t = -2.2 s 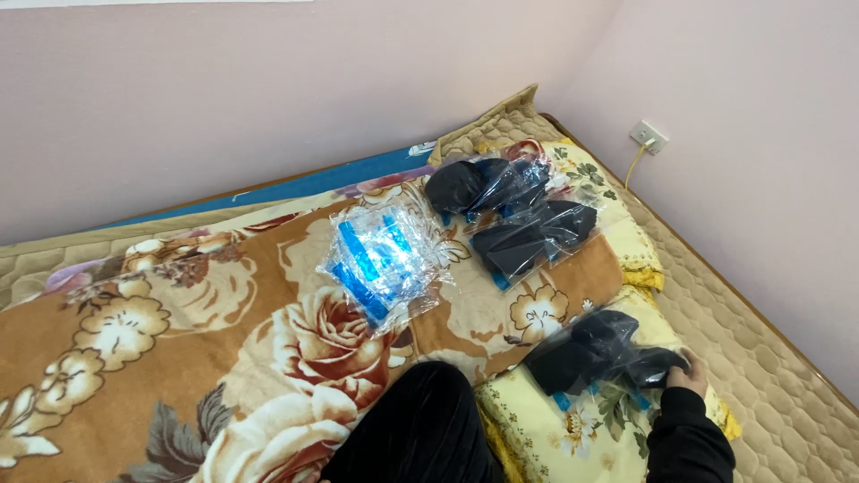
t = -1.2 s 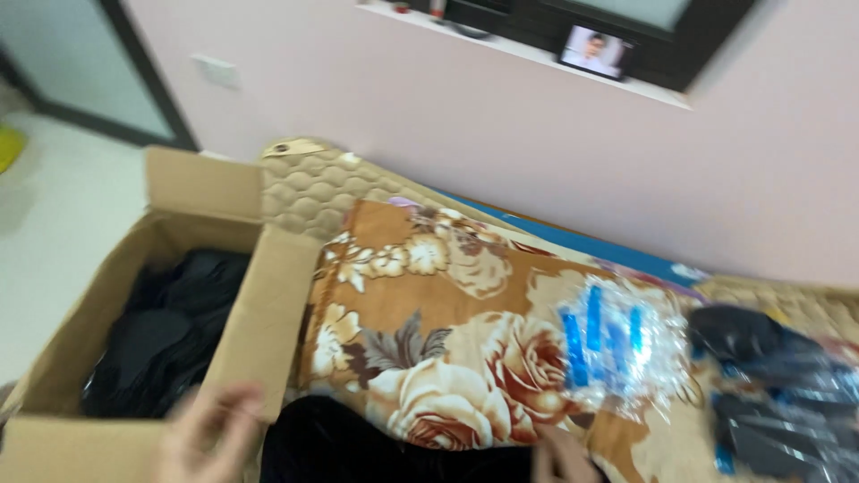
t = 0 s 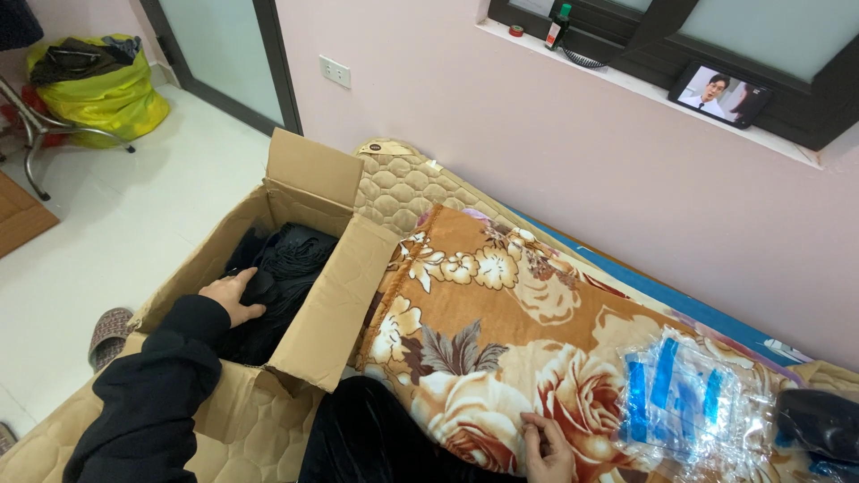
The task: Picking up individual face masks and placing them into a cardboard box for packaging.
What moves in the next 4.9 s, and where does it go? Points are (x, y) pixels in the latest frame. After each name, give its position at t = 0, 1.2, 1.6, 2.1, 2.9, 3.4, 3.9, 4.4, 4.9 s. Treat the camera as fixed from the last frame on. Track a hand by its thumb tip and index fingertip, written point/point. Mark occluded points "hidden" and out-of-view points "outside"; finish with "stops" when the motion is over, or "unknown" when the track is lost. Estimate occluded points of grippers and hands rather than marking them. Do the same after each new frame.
stack of black face masks: (250, 298) (193, 303) (189, 316) (163, 340) (474, 374) (499, 368) (497, 368) (518, 347) (475, 349)
left hand: (267, 309)/(258, 266) (188, 327)/(213, 305) (177, 334)/(210, 307) (152, 348)/(181, 329) (478, 368)/(480, 358) (494, 379)/(511, 330) (516, 385)/(544, 356) (491, 401)/(477, 392) (472, 362)/(472, 357)
right hand: (530, 424)/(523, 416) (508, 389)/(499, 383) (509, 387)/(501, 381) (509, 387)/(500, 381) (481, 405)/(501, 360) (505, 392)/(520, 364) (503, 392)/(520, 363) (526, 364)/(536, 343) (492, 366)/(517, 336)

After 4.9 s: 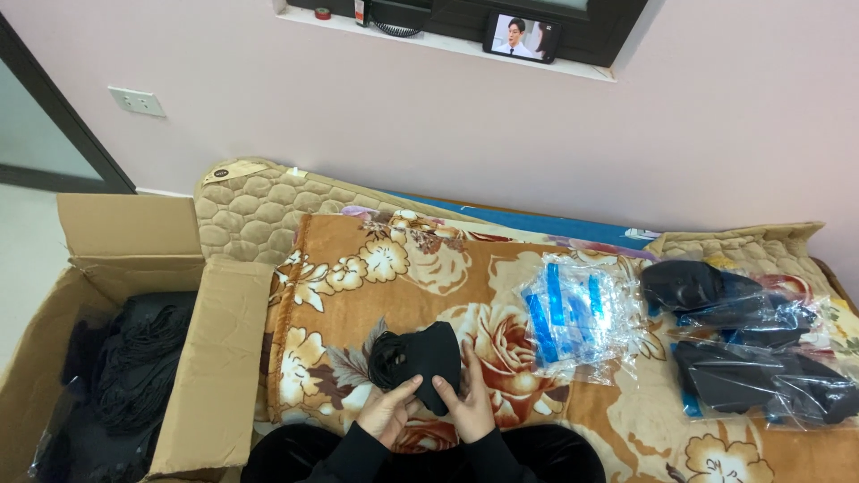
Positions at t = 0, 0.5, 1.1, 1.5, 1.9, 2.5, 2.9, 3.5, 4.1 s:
stack of black face masks: (419, 362) (417, 364) (418, 366) (418, 366) (415, 366) (384, 361) (392, 364) stops
black face mask: hidden hidden hidden hidden (436, 363) (464, 332) (466, 342) (466, 333) (468, 335)
left hand: (417, 376)/(421, 369) (419, 381)/(421, 369) (420, 381)/(415, 361) (420, 381)/(420, 364) (425, 386)/(421, 362) (385, 377)/(362, 344) (397, 377)/(372, 357) (395, 374)/(366, 356) (402, 378)/(377, 365)
right hand: (436, 377)/(460, 340) (437, 378)/(458, 347) (438, 377)/(458, 350) (439, 379)/(450, 377) (453, 373)/(457, 376) (484, 342)/(492, 348) (483, 348)/(491, 341) (439, 358)/(442, 325) (431, 374)/(438, 346)

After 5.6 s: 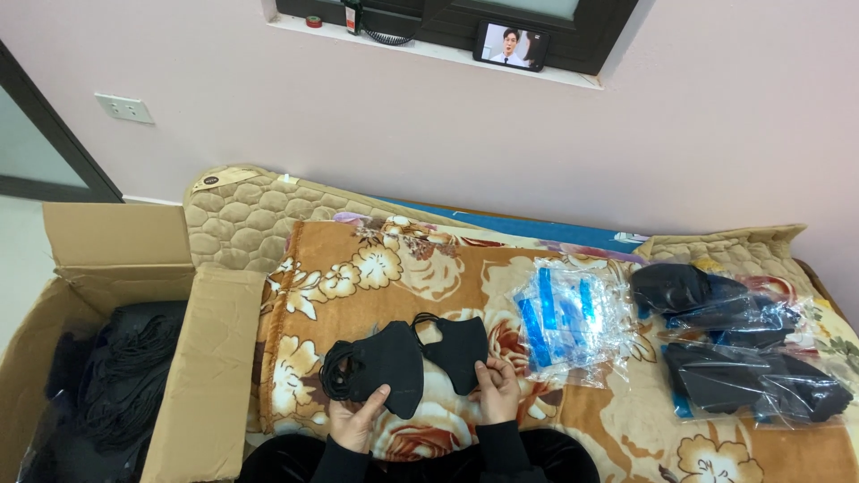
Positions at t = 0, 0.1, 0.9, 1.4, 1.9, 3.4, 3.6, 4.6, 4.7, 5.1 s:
black face mask: hidden hidden hidden hidden (404, 362) (458, 349) stops
left hand: (384, 386)/(358, 354) (384, 387)/(359, 355) (393, 388)/(367, 361) (398, 389)/(372, 360) (398, 390)/(380, 364) (389, 384)/(360, 354) (392, 384)/(373, 357) (398, 386)/(385, 374) (398, 386)/(393, 377) (401, 388)/(380, 367)
right hand: (480, 362)/(486, 363) (480, 363)/(486, 363) (459, 375)/(467, 356) (427, 384)/(434, 355) (422, 388)/(423, 388) (478, 363)/(485, 361) (476, 363)/(487, 356) (424, 384)/(430, 364) (422, 385)/(424, 380) (431, 379)/(435, 383)

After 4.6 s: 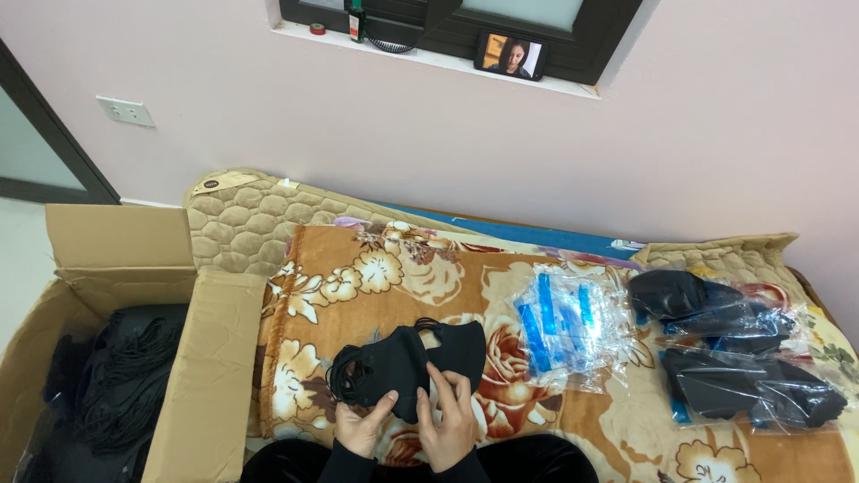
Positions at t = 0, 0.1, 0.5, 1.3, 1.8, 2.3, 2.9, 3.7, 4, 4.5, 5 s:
black face mask: hidden (400, 363) (403, 366) (458, 352) (457, 355) (456, 354) (455, 353) (461, 349) stops
left hand: (396, 391)/(383, 380) (396, 391)/(391, 383) (399, 393)/(378, 372) (381, 391)/(353, 361) (386, 391)/(356, 362) (388, 392)/(364, 364) (390, 392)/(369, 365) (392, 393)/(367, 363) (394, 392)/(371, 364) (394, 393)/(382, 379) (391, 393)/(374, 369)
right hand: (422, 389)/(428, 369) (421, 390)/(422, 385) (429, 384)/(433, 388) (479, 370)/(485, 372) (479, 367)/(483, 372) (476, 365)/(482, 367) (475, 366)/(486, 357) (439, 376)/(436, 363) (419, 377)/(429, 345) (413, 388)/(416, 379) (433, 385)/(435, 375)

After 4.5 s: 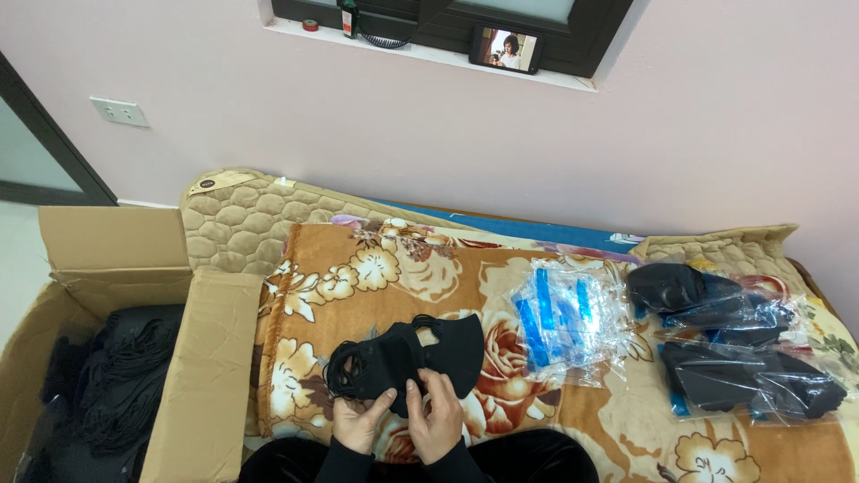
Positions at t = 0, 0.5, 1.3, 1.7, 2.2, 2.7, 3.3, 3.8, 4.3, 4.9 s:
black face mask: (397, 358) (407, 366) (454, 351) (455, 350) (453, 349) (455, 350) (459, 346) (459, 346) (459, 346) hidden
black face mask: hidden hidden hidden hidden hidden hidden hidden (395, 361) (398, 361) (463, 344)
left hand: (394, 389)/(382, 375) (391, 389)/(373, 365) (382, 387)/(356, 359) (385, 387)/(360, 359) (385, 388)/(358, 358) (387, 387)/(362, 359) (390, 388)/(368, 360) (391, 388)/(369, 361) (393, 388)/(373, 363) (384, 388)/(364, 361)
right hand: (412, 384)/(415, 375) (432, 381)/(434, 371) (474, 360)/(478, 357) (472, 360)/(483, 347) (470, 360)/(476, 347) (474, 360)/(478, 346) (418, 376)/(424, 346) (412, 380)/(418, 372) (416, 379)/(417, 381) (482, 358)/(483, 359)

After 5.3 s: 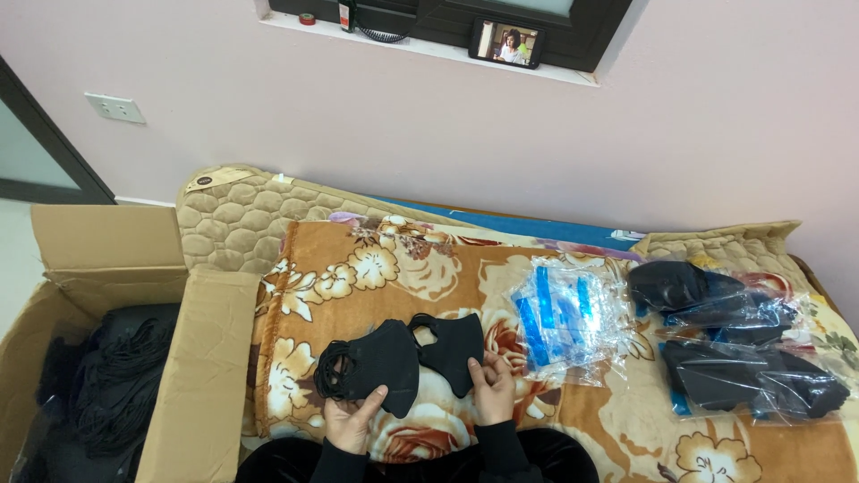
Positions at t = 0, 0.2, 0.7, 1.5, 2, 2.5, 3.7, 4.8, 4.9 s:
black face mask: hidden hidden hidden hidden (393, 361) (397, 360) (454, 348) stops
left hand: (382, 387)/(358, 358) (383, 388)/(363, 361) (385, 387)/(366, 362) (387, 387)/(371, 366) (388, 386)/(365, 360) (392, 388)/(379, 373) (381, 385)/(359, 362) stops
right hand: (473, 359)/(476, 354) (471, 359)/(478, 353) (469, 360)/(483, 345) (441, 371)/(435, 364) (416, 379)/(421, 368) (418, 380)/(420, 375) (474, 360)/(481, 355) stops

